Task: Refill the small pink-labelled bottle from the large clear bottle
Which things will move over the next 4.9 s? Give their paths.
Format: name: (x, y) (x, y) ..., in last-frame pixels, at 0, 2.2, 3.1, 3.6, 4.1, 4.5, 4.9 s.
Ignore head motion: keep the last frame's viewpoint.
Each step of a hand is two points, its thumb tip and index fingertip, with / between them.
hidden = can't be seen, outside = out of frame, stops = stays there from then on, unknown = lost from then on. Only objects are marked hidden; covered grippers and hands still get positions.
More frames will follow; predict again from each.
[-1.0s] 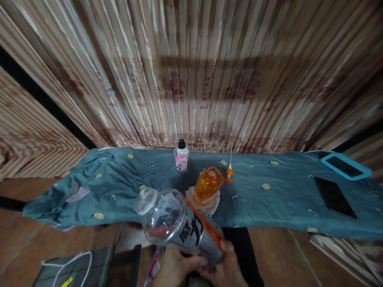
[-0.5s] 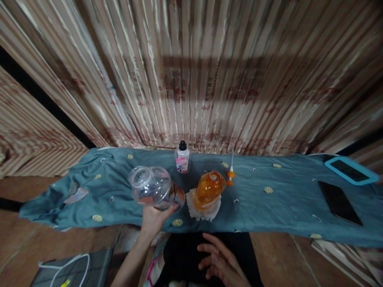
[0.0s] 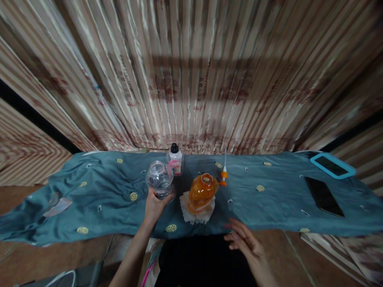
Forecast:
orange pump head with tube: (224, 177) (348, 133) (211, 170) (211, 171) (211, 171) (212, 172) (209, 173)
left hand: (172, 193)/(159, 186) (209, 204)/(197, 183) stops
right hand: (233, 230)/(228, 220) (270, 152)/(262, 136) (203, 183)/(201, 178) (201, 185)/(198, 177) (205, 189)/(200, 178) (201, 183)/(208, 177) (206, 192)/(202, 181)

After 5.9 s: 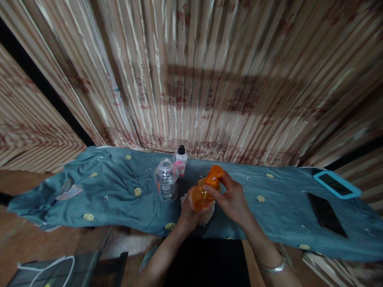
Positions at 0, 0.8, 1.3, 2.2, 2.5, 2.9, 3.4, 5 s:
orange soap bottle: (203, 195) (203, 194) (203, 194) (202, 194) (203, 194) (203, 194) (203, 194) (194, 196)
orange pump head with tube: (215, 174) (214, 172) (215, 172) (214, 173) (215, 173) (215, 173) (215, 173) (195, 172)
left hand: (210, 206)/(200, 187) (211, 206)/(199, 187) (210, 206)/(199, 187) (211, 206)/(199, 186) (211, 206)/(199, 187) (210, 206)/(198, 187) (210, 206)/(199, 186) (203, 205)/(189, 190)
right hand: (203, 185)/(207, 176) (205, 186)/(205, 179) (204, 185)/(208, 177) (205, 183)/(209, 174) (207, 188)/(205, 175) (206, 186)/(209, 165) (204, 185)/(205, 171) (205, 198)/(208, 197)

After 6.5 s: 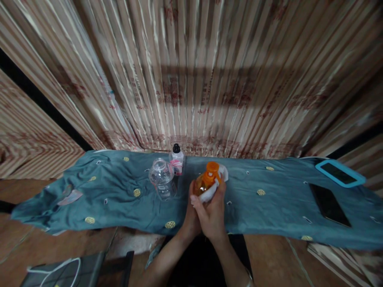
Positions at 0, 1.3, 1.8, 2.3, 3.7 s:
orange soap bottle: (204, 184) (213, 194) (214, 193) (216, 197) (220, 195)
orange pump head with tube: (212, 170) (223, 172) (224, 172) (227, 175) (230, 171)
white tissue: (213, 187) hidden (224, 206) hidden (228, 213)
left hand: (197, 192)/(202, 180) (220, 213)/(208, 184) (221, 210)/(208, 183) (226, 215)/(211, 186) (225, 211)/(210, 183)

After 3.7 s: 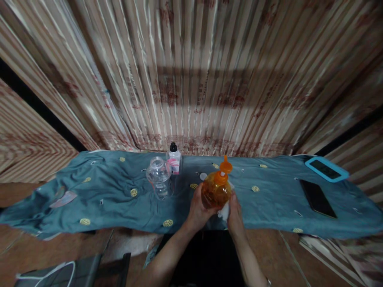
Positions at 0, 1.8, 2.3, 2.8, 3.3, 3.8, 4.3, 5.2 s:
orange soap bottle: (216, 192) (212, 204) (198, 191) (200, 191) (197, 190) (199, 187) (207, 188) (252, 174)
orange pump head with tube: (225, 169) (220, 182) (203, 168) (205, 168) (203, 167) (205, 163) (220, 165) (286, 150)
white tissue: (224, 210) hidden (218, 194) (216, 197) (214, 196) (217, 192) stops
left hand: (221, 208)/(206, 182) (227, 227)/(205, 190) (208, 207)/(191, 181) (212, 212)/(190, 183) (204, 207)/(189, 181) (205, 210)/(191, 184) (206, 207)/(194, 190) (247, 195)/(234, 177)

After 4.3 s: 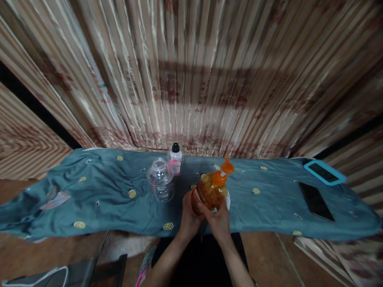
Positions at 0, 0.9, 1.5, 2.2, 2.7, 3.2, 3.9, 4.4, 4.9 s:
orange soap bottle: (210, 191) (257, 178) (259, 163) (256, 164) stops
orange pump head with tube: (226, 169) (296, 155) (284, 140) (279, 143) stops
white tissue: (227, 200) (227, 200) (227, 200) (227, 200) (227, 200) (207, 193) (200, 187) (199, 199) (192, 197)
left hand: (208, 210)/(195, 192) (249, 198)/(236, 179) (248, 183)/(242, 165) (238, 195)/(229, 174) (202, 207)/(202, 196) (202, 201)/(189, 184) (187, 202)/(194, 196) (205, 212)/(211, 201) (205, 212)/(210, 200)
right hand: (198, 202)/(212, 190) (243, 187)/(260, 180) (253, 164)/(256, 161) (249, 168)/(257, 163) (224, 198)/(233, 192) unknown

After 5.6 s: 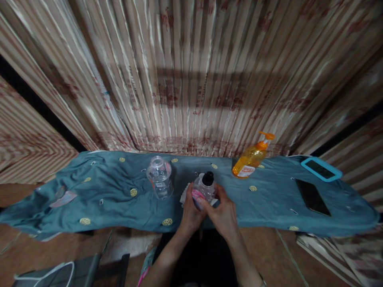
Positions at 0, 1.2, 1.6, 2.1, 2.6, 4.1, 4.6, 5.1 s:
large clear plastic bottle: (160, 178) (160, 178) (160, 178) (160, 178) (160, 178) (160, 178) (175, 173) (188, 168)
small pink-labelled bottle: (203, 193) (205, 199) (205, 199) (206, 199) (206, 199) (192, 199) (173, 200) (172, 201)
black bottle cap: (208, 179) (212, 182) (211, 181) (220, 178) (242, 199) stops
left hand: (209, 205)/(195, 183) (208, 217)/(196, 192) (207, 216)/(196, 191) (205, 216)/(198, 192) (207, 218)/(197, 192) (198, 217)/(185, 195) (179, 212)/(166, 199) (183, 213)/(169, 199)
right hand: (200, 196)/(210, 183) (213, 187)/(216, 176) (211, 188)/(215, 177) (216, 182)/(217, 175) (237, 195)/(241, 194) (209, 192)/(198, 187) unknown

